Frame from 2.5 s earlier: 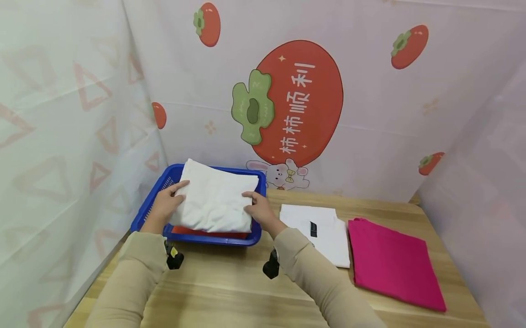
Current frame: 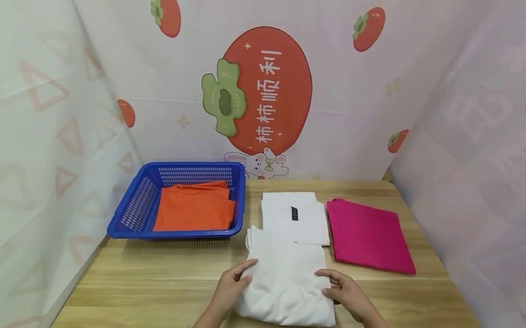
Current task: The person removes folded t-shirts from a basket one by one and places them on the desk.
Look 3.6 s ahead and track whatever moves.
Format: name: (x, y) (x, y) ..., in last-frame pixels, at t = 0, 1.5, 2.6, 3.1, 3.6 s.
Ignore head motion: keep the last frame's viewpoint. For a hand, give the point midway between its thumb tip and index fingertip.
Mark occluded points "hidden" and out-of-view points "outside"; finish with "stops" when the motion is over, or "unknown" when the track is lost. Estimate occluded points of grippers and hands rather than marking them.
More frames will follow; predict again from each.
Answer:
left hand: (255, 270) (252, 290) (246, 286) (229, 261) (204, 233)
right hand: (319, 284) (325, 300) (332, 285) (299, 256) (252, 227)

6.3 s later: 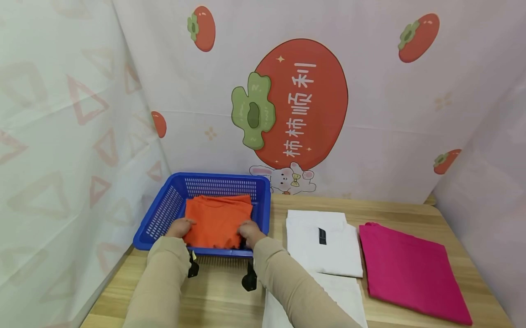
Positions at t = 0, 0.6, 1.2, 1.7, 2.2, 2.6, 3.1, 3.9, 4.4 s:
orange folded t-shirt: (218, 221) (218, 221) (216, 219) (216, 216) (223, 218) (237, 227) (274, 251) (339, 298) hidden
right hand: (237, 232) (235, 229) (234, 225) (238, 219) (248, 221) (266, 233) (305, 256) (382, 312) unknown

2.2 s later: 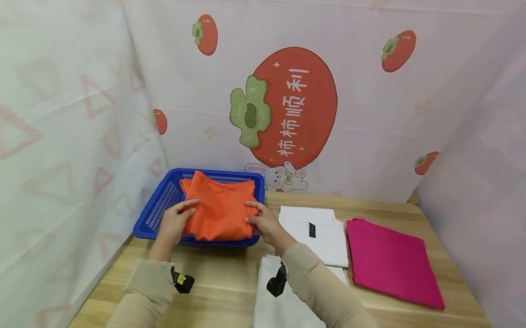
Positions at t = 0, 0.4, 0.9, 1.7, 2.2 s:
orange folded t-shirt: (220, 209) (233, 217) (267, 238) (324, 278) hidden
left hand: (196, 205) (207, 215) (240, 234) (293, 266) unknown
right hand: (244, 213) (260, 222) (295, 243) (362, 291) unknown

